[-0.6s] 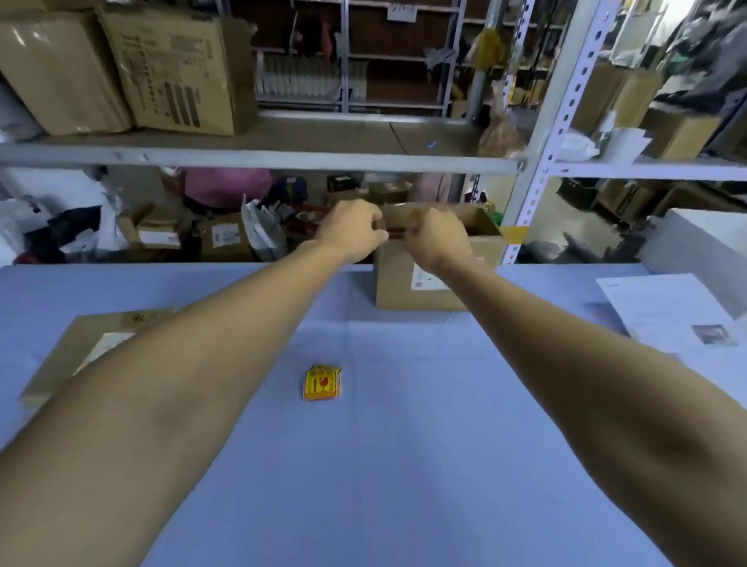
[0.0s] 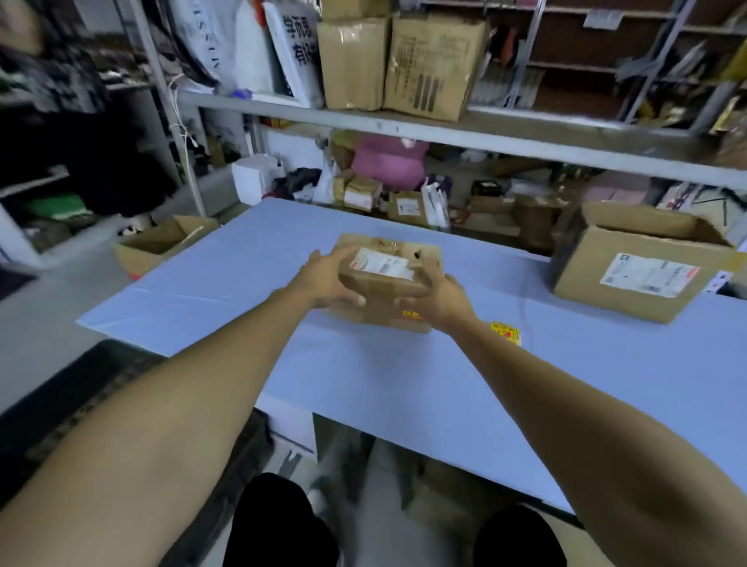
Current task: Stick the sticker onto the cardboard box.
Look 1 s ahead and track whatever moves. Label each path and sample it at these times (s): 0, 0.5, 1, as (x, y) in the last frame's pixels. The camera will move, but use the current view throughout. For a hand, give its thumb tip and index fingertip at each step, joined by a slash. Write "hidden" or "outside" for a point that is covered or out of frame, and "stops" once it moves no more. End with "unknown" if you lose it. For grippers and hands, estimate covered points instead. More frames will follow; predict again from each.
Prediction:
small flat cardboard box with white label: (383, 274) (423, 303) (442, 322)
left hand: (369, 307)/(356, 248) (391, 323)/(389, 286) (405, 325)/(401, 291)
right hand: (396, 300)/(419, 261) (446, 331)/(465, 292) (484, 346)/(496, 312)

